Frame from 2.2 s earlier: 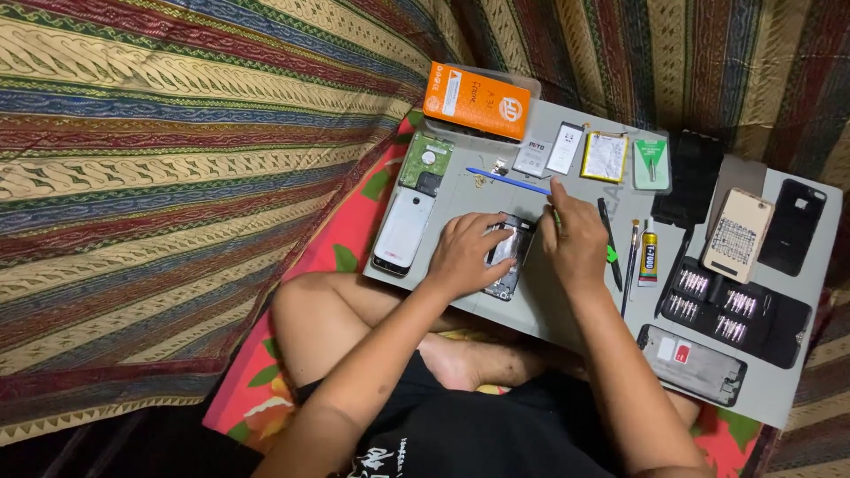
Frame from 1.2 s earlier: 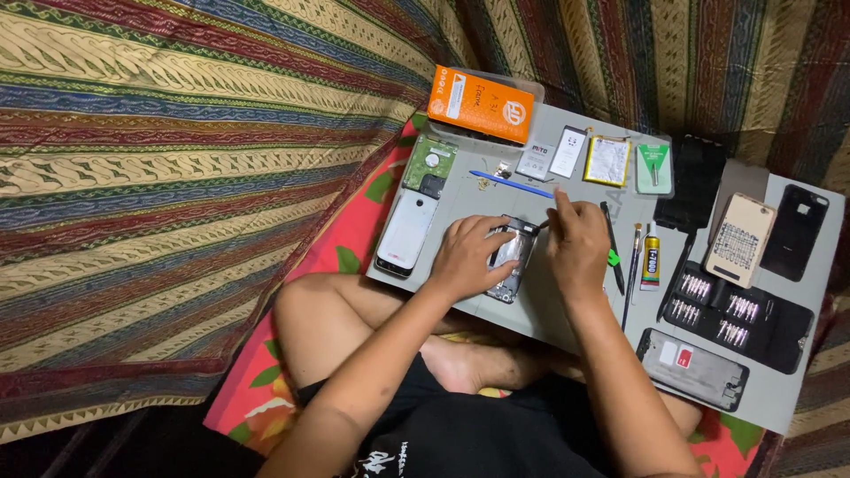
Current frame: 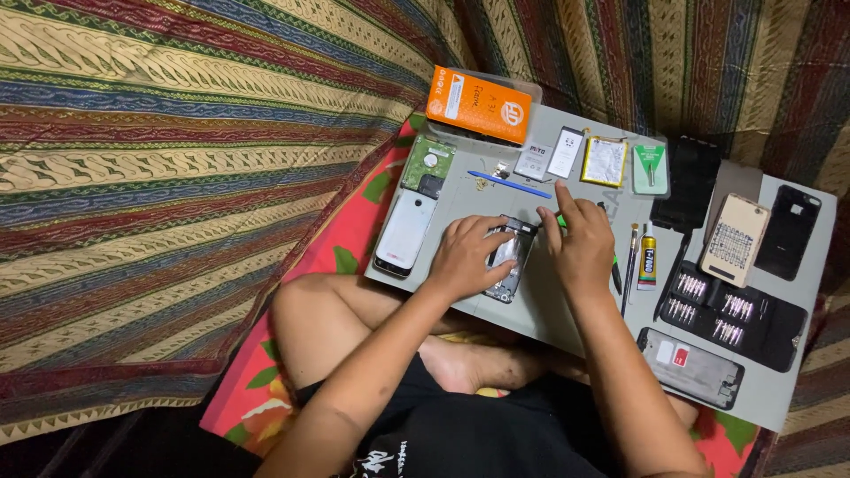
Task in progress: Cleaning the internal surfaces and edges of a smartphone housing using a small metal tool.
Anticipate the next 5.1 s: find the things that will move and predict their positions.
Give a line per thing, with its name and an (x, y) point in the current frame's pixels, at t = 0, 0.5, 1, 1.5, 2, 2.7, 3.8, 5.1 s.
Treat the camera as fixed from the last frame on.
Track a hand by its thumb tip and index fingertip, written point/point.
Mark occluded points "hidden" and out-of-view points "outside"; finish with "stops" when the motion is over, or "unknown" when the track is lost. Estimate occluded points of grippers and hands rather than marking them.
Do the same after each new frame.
small gold screwdriver: (546, 223) (544, 221) (544, 223) (544, 223) (547, 220) (537, 231) (558, 215) (525, 197)
left hand: (513, 263)/(511, 238) (512, 263)/(510, 238) (513, 263)/(511, 237) (512, 261)/(511, 237) (512, 256)/(511, 234) (513, 251)/(510, 235) (507, 254)/(504, 248) (505, 243)/(506, 218)
right hand: (542, 207)/(558, 184) (547, 212)/(550, 183) (542, 210)/(548, 195) (552, 215)/(552, 187) (552, 208)/(560, 181) (542, 218)/(551, 194) (549, 212)/(574, 196) (519, 198)/(517, 196)

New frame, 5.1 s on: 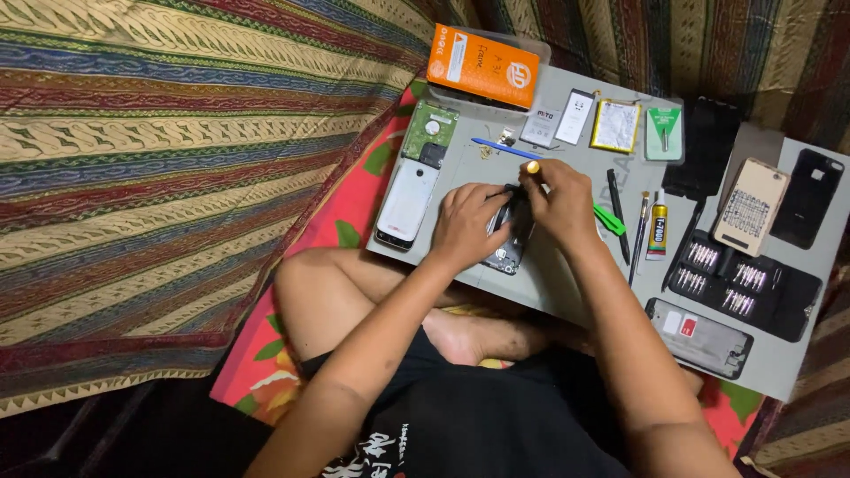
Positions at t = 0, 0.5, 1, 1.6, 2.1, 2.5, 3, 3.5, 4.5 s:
small gold screwdriver: (530, 175) (527, 178) (528, 170) (533, 172) (537, 173) (540, 175) (570, 169) (585, 201) (558, 215)
left hand: (509, 224)/(510, 197) (520, 192)/(527, 175) (525, 189)/(527, 189) (522, 192)/(530, 174) (513, 183)/(524, 148) (515, 216)/(511, 170) (521, 208)/(515, 182) (520, 218)/(517, 216) (521, 211)/(508, 219)
right hand: (524, 177)/(522, 175) (532, 177)/(534, 152) (526, 178)/(528, 146) (515, 183)/(516, 150) (515, 186)/(520, 150) (534, 184)/(568, 135) (545, 182)/(606, 136) (562, 207)/(616, 162) (547, 218)/(563, 196)

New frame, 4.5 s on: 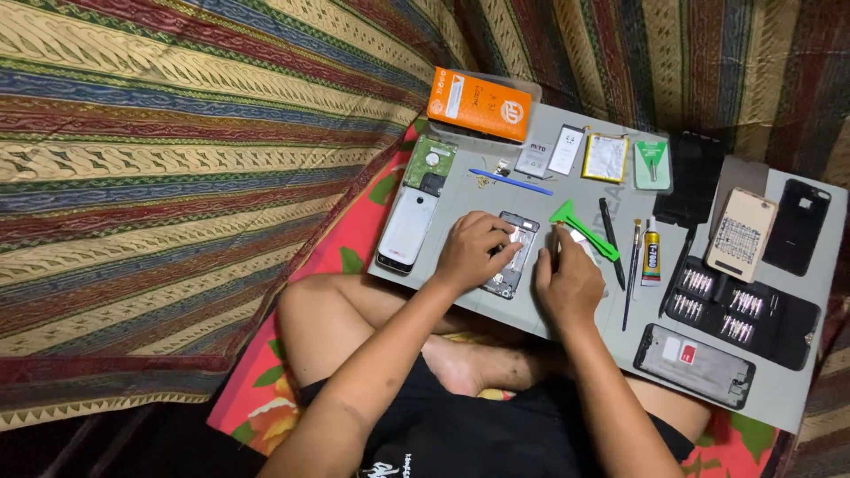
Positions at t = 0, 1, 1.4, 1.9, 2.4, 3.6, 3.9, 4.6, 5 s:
left hand: (517, 244)/(505, 251) (522, 242)/(510, 238) (522, 246)/(510, 239) (520, 245)/(511, 237) (524, 250)/(519, 216) (527, 250)/(519, 211) stops
right hand: (544, 250)/(558, 229) (548, 248)/(563, 225) (547, 249)/(564, 226) (546, 248)/(563, 225) (547, 248)/(562, 225) (535, 225)/(539, 215) (528, 229)/(539, 220) (534, 226)/(547, 212) (537, 222)/(545, 202)

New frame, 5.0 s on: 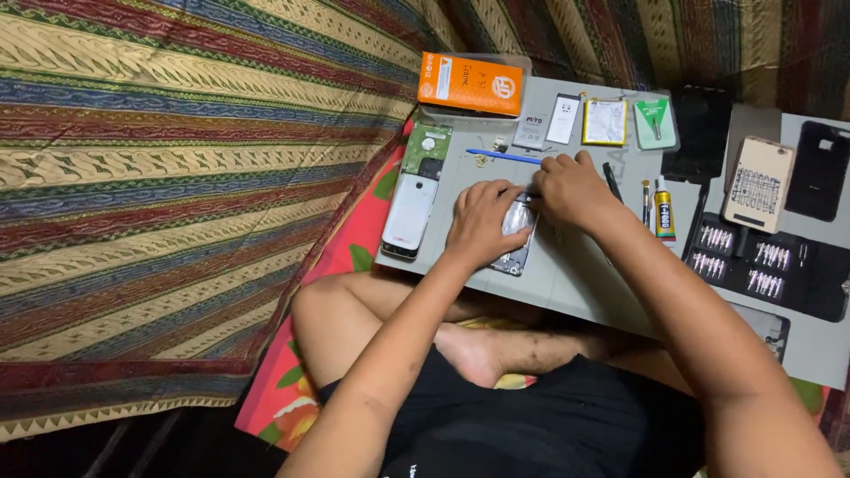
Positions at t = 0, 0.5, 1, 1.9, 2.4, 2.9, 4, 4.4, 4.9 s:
small black phone speaker module: (526, 198) (524, 196) (525, 197) (518, 196) (519, 202) (566, 214) hidden hidden hidden
left hand: (529, 230)/(520, 189) (526, 229)/(519, 189) (533, 237)/(523, 188) (535, 240)/(515, 173) (502, 216)/(502, 178) (512, 216)/(502, 192) (509, 210)/(509, 198) (510, 211)/(509, 199) (510, 209)/(504, 194)
right hand: (539, 204)/(545, 183) (539, 192)/(544, 190) (545, 189)/(546, 187) (533, 198)/(538, 192) (530, 205)/(541, 205) (567, 224)/(581, 222) (515, 201)/(513, 200) (517, 201)/(516, 197) (522, 199)/(520, 197)

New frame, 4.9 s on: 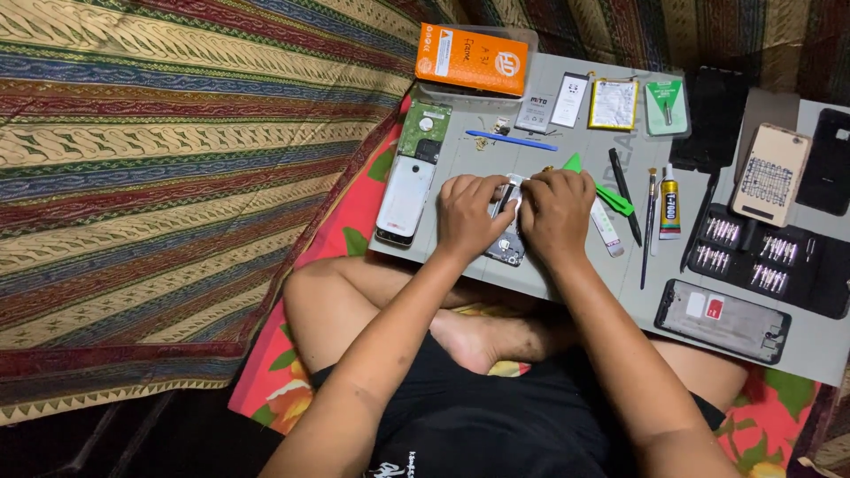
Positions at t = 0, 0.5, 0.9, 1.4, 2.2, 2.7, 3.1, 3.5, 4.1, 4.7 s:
right hand: (525, 189)/(523, 186) (524, 192)/(521, 190) (523, 191)/(519, 191) (523, 193)/(520, 190) (523, 192)/(521, 191) (523, 192)/(521, 191) (523, 192)/(521, 191) (523, 191)/(522, 187) (549, 187)/(537, 188) (530, 191)/(531, 192)

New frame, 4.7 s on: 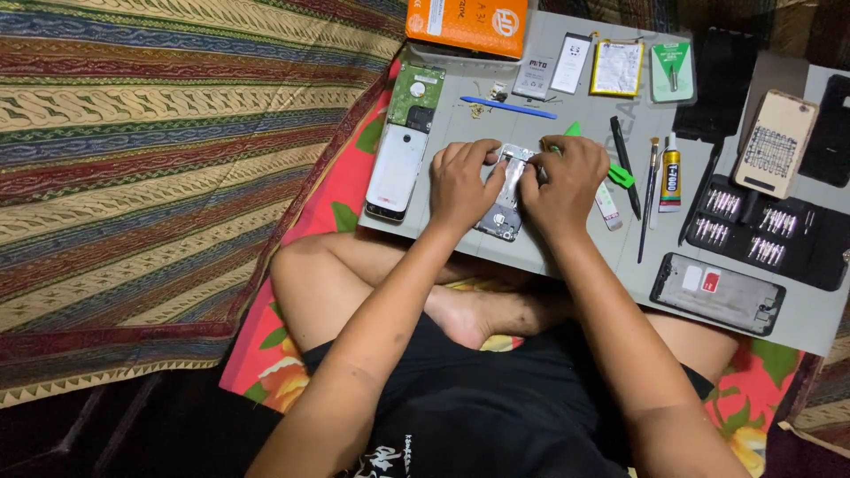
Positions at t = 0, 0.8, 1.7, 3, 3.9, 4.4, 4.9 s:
open smartphone housing: (507, 194) (511, 195) (514, 200) (545, 199) (573, 191) (563, 199) (557, 199)
left hand: (503, 164)/(497, 148) (503, 164)/(507, 146) (511, 167)/(504, 149) (506, 157)/(503, 164) (526, 179)/(499, 179) (521, 170)/(498, 172) (514, 167)/(499, 172)
right hand: (530, 163)/(532, 164) (550, 163)/(553, 153) (486, 252)/(538, 204) (538, 243)/(572, 200) (560, 239)/(603, 199) (553, 247)/(593, 204) (547, 248)/(585, 203)

